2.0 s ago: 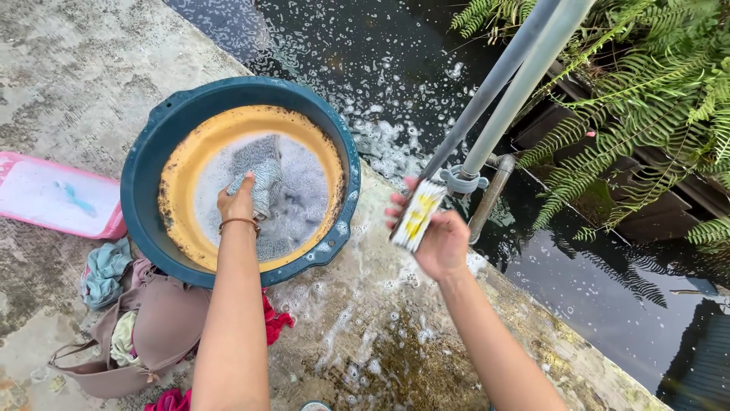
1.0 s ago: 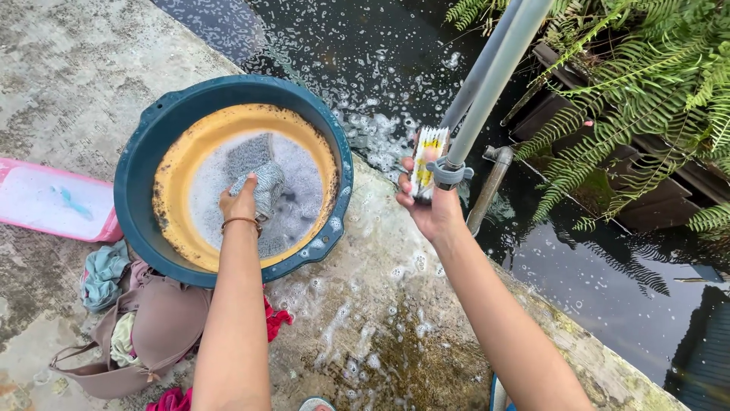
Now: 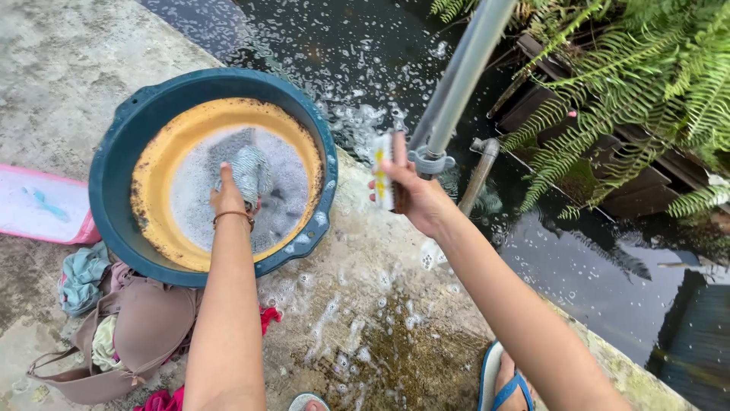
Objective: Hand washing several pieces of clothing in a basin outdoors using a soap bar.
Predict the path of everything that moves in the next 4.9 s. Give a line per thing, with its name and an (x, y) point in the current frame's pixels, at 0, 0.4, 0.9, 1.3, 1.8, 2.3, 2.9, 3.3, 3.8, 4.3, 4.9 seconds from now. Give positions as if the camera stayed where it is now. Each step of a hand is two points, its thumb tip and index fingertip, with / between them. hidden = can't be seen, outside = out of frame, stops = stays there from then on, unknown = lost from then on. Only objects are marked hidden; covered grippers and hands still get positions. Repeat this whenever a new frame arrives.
blue and yellow basin: (213, 176) (213, 176) (213, 176) (213, 176) (213, 176) (227, 183) (314, 214) (326, 228) stops
scrub brush with white and yellow bristles: (391, 172) (537, 262) hidden hidden hidden hidden hidden hidden hidden hidden hidden
light blue knitted cloth: (248, 175) (212, 182) (293, 168) (415, 176) (418, 166) (151, 221) (149, 297) (168, 272) hidden hidden hidden
grey-blue rectangular cloth pad: (229, 148) (229, 148) (229, 148) (229, 148) (229, 148) (229, 148) (229, 148) (229, 148) (293, 204) (321, 169) (320, 167)
left hand: (224, 161)/(213, 186) (194, 174)/(171, 195) (273, 151)/(283, 164) (396, 152)/(411, 167) (390, 143)/(391, 154) (103, 206)/(121, 210) (118, 277)/(122, 299) (143, 248)/(131, 259) (217, 181)/(216, 172) (340, 186)/(351, 189) (329, 173)/(360, 170)
right hand: (384, 166)/(383, 150) (527, 278)/(539, 254) (551, 375)/(574, 356) (404, 170)/(412, 160) (439, 126)/(413, 140) (329, 196)/(337, 189) (411, 230)/(430, 216) (356, 253)/(360, 210) (330, 226)/(323, 209) (330, 221)/(337, 195) (358, 153)/(355, 159)

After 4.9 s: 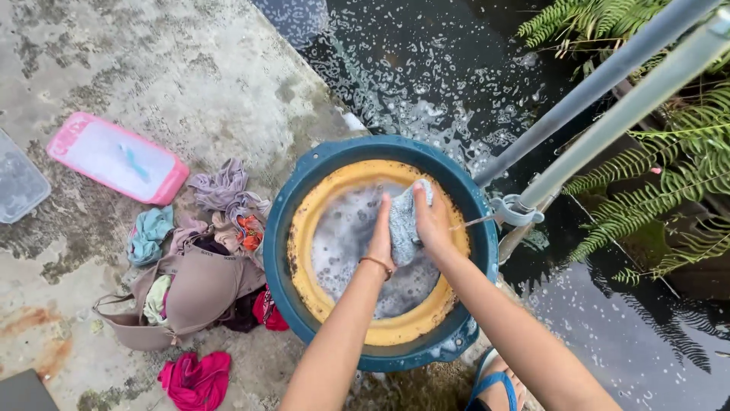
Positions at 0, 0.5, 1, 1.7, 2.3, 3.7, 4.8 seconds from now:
grey-blue rectangular cloth pad: (406, 221) (395, 219) (448, 198) (469, 204) (463, 212) (449, 204) (488, 223)
left hand: (385, 197)/(415, 199) (394, 212)/(415, 205) (434, 201)/(445, 196) (442, 197)/(452, 202) (442, 180)/(460, 183) (438, 218)/(462, 210) (426, 232)/(417, 165)
right hand: (420, 185)/(412, 188) (383, 230)/(390, 207) (452, 183)/(452, 197) (496, 166)/(488, 198) (425, 247)/(433, 247) (462, 175)/(472, 183) (465, 181)/(452, 185)

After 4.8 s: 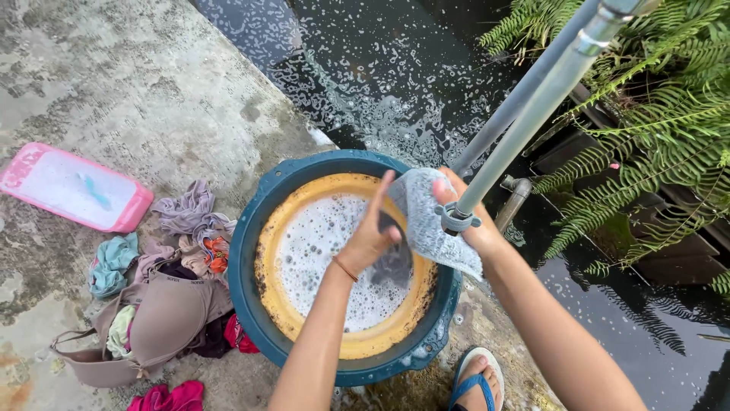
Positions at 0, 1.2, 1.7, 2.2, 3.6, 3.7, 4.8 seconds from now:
grey-blue rectangular cloth pad: (433, 223) (396, 232) (394, 246) (394, 238) (433, 270) (434, 266) hidden
left hand: (399, 237)/(388, 171) (391, 212)/(401, 196) (383, 218)/(407, 217) (370, 218)/(392, 205) (395, 255)/(417, 240) (398, 248)/(413, 242) (403, 269)/(405, 262)
right hand: (433, 183)/(422, 188) outside outside (465, 209)/(462, 208) (453, 298)/(445, 283) (443, 278)/(439, 267) (403, 244)/(397, 256)

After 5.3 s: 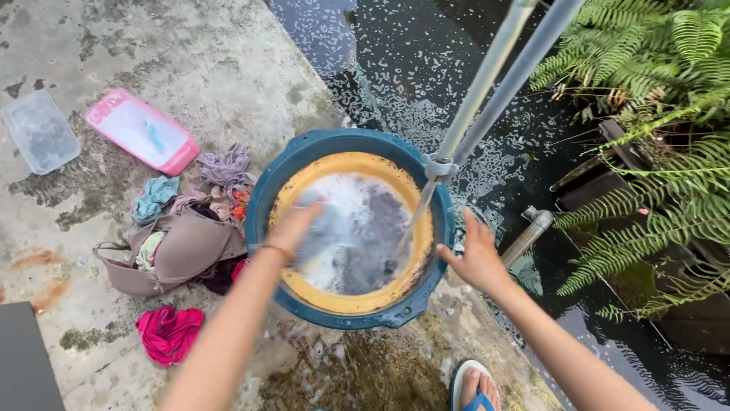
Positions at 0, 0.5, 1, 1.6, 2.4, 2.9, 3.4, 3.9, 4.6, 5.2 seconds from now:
blue and yellow basin: (350, 228) (333, 238) (325, 294) (335, 301) (315, 270) (262, 262) (347, 270) (401, 272) (410, 331) (374, 255)
grey-blue rectangular cloth pad: (319, 232) (265, 300) (275, 317) (319, 321) (350, 298) (400, 257) (319, 325) (308, 354) (301, 382) (285, 371)
left hand: (320, 208)/(318, 203) (257, 261)/(247, 265) (218, 303)/(232, 283) (287, 285)/(289, 270) (343, 240)/(320, 247) (414, 203)/(394, 211) (302, 266)/(298, 269) (297, 313)/(290, 325) (296, 332)/(301, 350) (285, 324)/(271, 310)
right hand: (432, 249)/(456, 210) (440, 252)/(462, 222) (459, 307)/(468, 282) (453, 327)/(449, 303) (395, 323)/(400, 305) (352, 321)/(338, 323) (452, 299)/(449, 286) (501, 287)/(517, 262) (535, 300)/(526, 279) (487, 262)/(491, 235)

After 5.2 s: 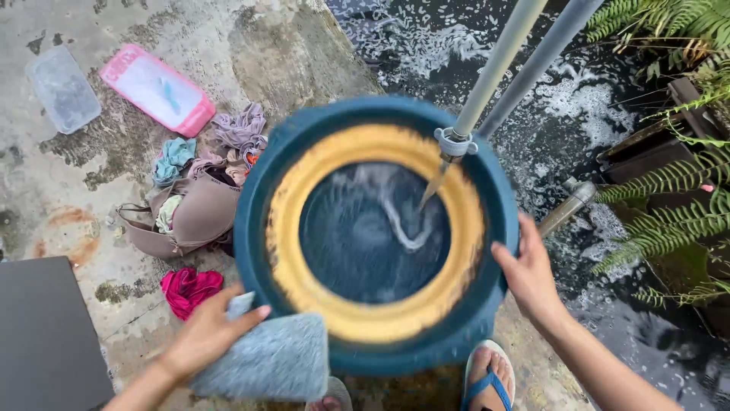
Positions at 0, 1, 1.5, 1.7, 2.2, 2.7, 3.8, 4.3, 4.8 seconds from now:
blue and yellow basin: (376, 235) (338, 247) (291, 268) (281, 281) (373, 244) (394, 233) stops
grey-blue rectangular cloth pad: (268, 355) (262, 315) (342, 212) (338, 198) (297, 324) (322, 291) (397, 206) (398, 204) (376, 235)
left hand: (268, 308)/(258, 291) (232, 268)/(219, 277) (330, 155)/(317, 162) (328, 139)/(319, 152) (277, 274)/(279, 265) (323, 257)/(292, 240) (400, 190)/(405, 186) (370, 210)/(361, 215) (386, 258)/(372, 220)
right hand: (493, 246)/(500, 215) (449, 247)/(457, 234) (369, 294)/(357, 301) (360, 312)/(348, 321) (483, 243)/(488, 236) (451, 240)/(473, 204) (402, 201)/(399, 178) (430, 176)/(440, 153) (419, 239)/(411, 212)

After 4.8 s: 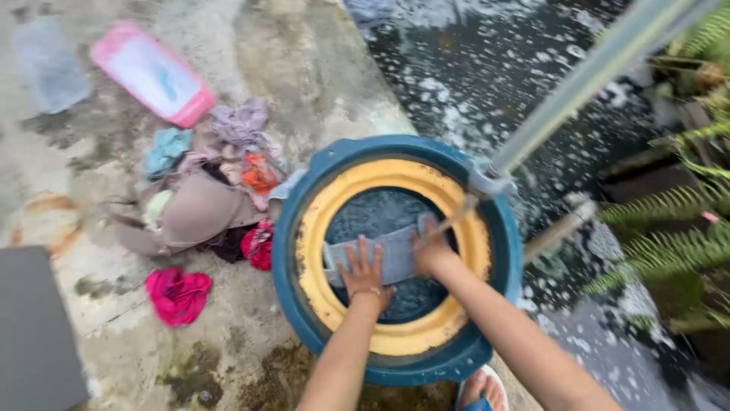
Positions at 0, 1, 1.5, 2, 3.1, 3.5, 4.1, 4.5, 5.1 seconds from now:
light blue knitted cloth: (286, 185) (286, 185) (286, 185) (286, 185) (286, 185) (286, 185) (286, 185) (310, 186) (409, 220)
grey-blue rectangular cloth pad: (382, 256) (377, 268) (377, 268) (377, 268) (419, 223) (403, 216) (403, 227) (405, 219) hidden
beige padded bra: (192, 213) (151, 214) (443, 203) (431, 215) (420, 275) stops
orange patterned garment: (258, 174) (258, 174) (258, 174) (258, 174) (258, 174) (258, 174) (286, 189) (290, 189) (347, 254)
left hand: (388, 279)/(378, 238) (146, 231)/(128, 208) (418, 180)/(390, 153) (394, 213)/(391, 215) (392, 188)/(396, 187) (402, 211)/(414, 210) (293, 204)/(279, 154) (290, 197)/(288, 180) (397, 234)/(404, 191)
right hand: (423, 260)/(417, 230) (381, 262)/(373, 233) (444, 197)/(443, 178) (430, 210)/(434, 209) (389, 248)/(405, 204) (416, 196)/(407, 208) (436, 225)/(437, 199) (429, 237)/(427, 210) (420, 225)/(437, 174)

